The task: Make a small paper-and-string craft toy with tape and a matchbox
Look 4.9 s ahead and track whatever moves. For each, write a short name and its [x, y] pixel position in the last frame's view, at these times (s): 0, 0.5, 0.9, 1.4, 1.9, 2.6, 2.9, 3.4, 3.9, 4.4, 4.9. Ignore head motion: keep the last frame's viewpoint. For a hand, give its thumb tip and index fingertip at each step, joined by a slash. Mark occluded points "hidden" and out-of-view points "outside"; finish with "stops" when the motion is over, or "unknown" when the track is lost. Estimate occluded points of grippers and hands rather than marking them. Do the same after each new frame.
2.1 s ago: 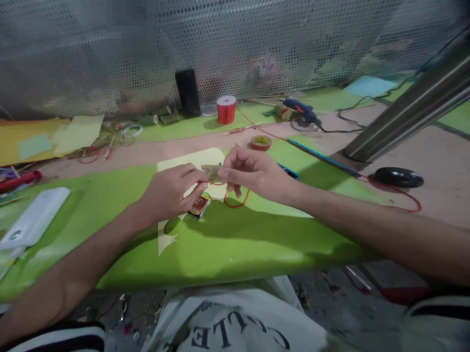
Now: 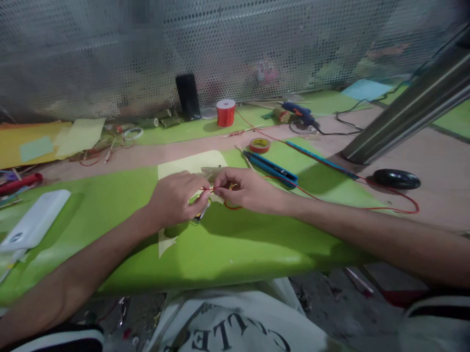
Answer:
short red string: [211, 189] [212, 186] [213, 187] [213, 186] [210, 185] [207, 177] [209, 179] [209, 178] [214, 174] [208, 176] [208, 177]
left hand: [210, 192]/[207, 192] [212, 190]/[212, 195] [207, 189]/[211, 192] [211, 189]/[209, 192] [208, 188]/[209, 188] [205, 181]/[203, 176] [206, 183]/[205, 181] [205, 181]/[201, 179] [205, 182]/[207, 180] [207, 180]/[203, 174] [204, 178]/[210, 177]
right hand: [214, 192]/[217, 192] [216, 189]/[216, 192] [219, 189]/[215, 191] [215, 190]/[216, 186] [209, 183]/[213, 182] [207, 181]/[207, 176] [208, 188]/[208, 174] [206, 185]/[210, 180] [213, 170]/[212, 170] [208, 175]/[210, 173] [207, 176]/[206, 175]

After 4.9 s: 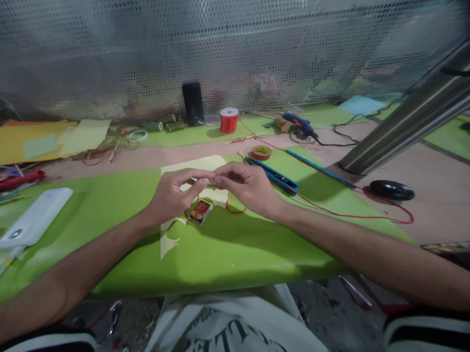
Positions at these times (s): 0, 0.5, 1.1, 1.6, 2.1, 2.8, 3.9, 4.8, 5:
left hand: [209, 181]/[214, 181] [214, 186]/[210, 180] [215, 188]/[212, 180] [216, 189]/[215, 182] [214, 185]/[215, 184] [212, 188]/[209, 187] [220, 190]/[219, 181] [215, 186]/[213, 186] [213, 188]/[213, 185]
right hand: [212, 180]/[211, 179] [213, 180]/[208, 179] [214, 187]/[206, 187] [213, 183]/[207, 184] [214, 180]/[210, 181] [214, 189]/[217, 189] [214, 180]/[215, 183] [215, 186]/[217, 189] [216, 185]/[216, 189]

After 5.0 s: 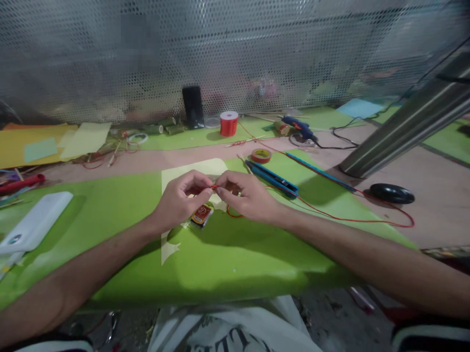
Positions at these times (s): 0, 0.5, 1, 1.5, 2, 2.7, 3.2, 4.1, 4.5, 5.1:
left hand: [214, 192]/[214, 189] [215, 189]/[218, 186] [215, 190]/[211, 181] [217, 193]/[214, 187] [217, 192]/[211, 192] [218, 193]/[215, 193] [212, 194]/[211, 196] [205, 198]/[202, 196] [207, 193]/[205, 192] [207, 189]/[204, 194]

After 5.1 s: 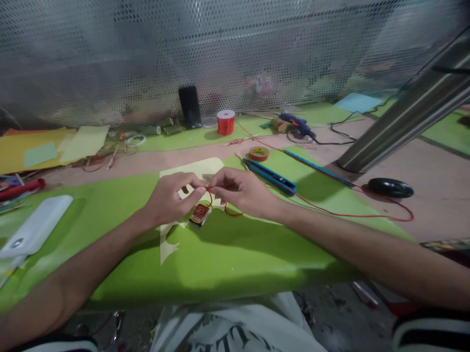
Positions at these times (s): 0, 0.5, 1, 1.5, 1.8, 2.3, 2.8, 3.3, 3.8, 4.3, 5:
short red string: [209, 190] [209, 192] [209, 192] [208, 192] [207, 193] [208, 190] [209, 188] [210, 186] [210, 191] [207, 204] [209, 200]
left hand: [204, 189]/[202, 194] [208, 195]/[203, 196] [206, 195]/[201, 198] [205, 193]/[199, 196] [203, 195]/[196, 201] [205, 191]/[197, 199] [206, 192]/[203, 196] [201, 186]/[197, 193] [210, 192]/[206, 189] [204, 207]/[195, 199] [206, 196]/[198, 195]
right hand: [209, 191]/[212, 191] [209, 194]/[212, 193] [209, 195]/[213, 190] [208, 194]/[212, 190] [207, 195]/[211, 193] [207, 198]/[210, 189] [206, 197]/[212, 192] [209, 191]/[212, 191] [211, 191]/[212, 195] [211, 206]/[209, 209] [207, 204]/[211, 205]

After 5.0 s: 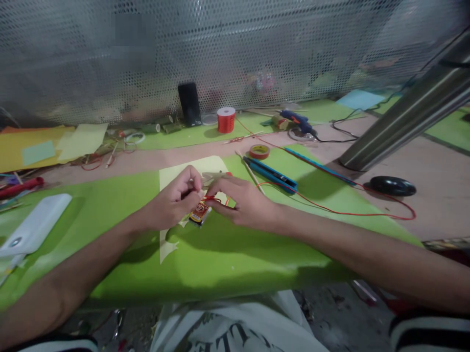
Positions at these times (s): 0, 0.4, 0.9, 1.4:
short red string: [209, 198] [209, 200] [208, 204] [212, 212]
left hand: [206, 195]/[198, 193] [206, 196]/[197, 192] [205, 203]/[196, 196] [207, 211]/[202, 207]
right hand: [207, 203]/[211, 203] [209, 202]/[213, 210] [209, 210]/[223, 213] [209, 220]/[219, 218]

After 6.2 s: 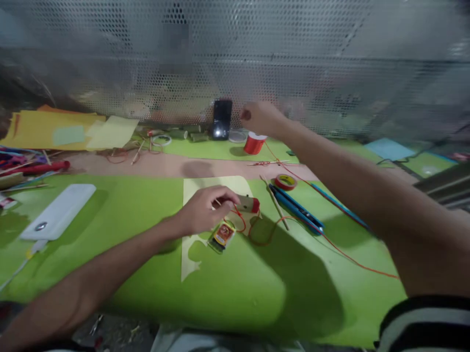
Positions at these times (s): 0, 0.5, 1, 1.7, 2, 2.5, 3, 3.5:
short red string: [244, 225] [246, 223] [247, 217] [243, 219] [245, 219] [246, 220] [248, 215] [248, 216]
left hand: [232, 204]/[238, 207] [241, 208]/[238, 206] [246, 218]/[248, 210] [239, 202]/[239, 198] [244, 206]/[238, 201] [238, 206]/[236, 200] [239, 216]/[231, 209] [230, 208]/[225, 206]
right hand: [241, 118]/[241, 122] [253, 220]/[239, 217] [257, 216]/[249, 217] [242, 226]/[242, 227] [241, 229]/[245, 226] [246, 227]/[243, 224] [249, 218]/[248, 224] [249, 218]/[249, 224]

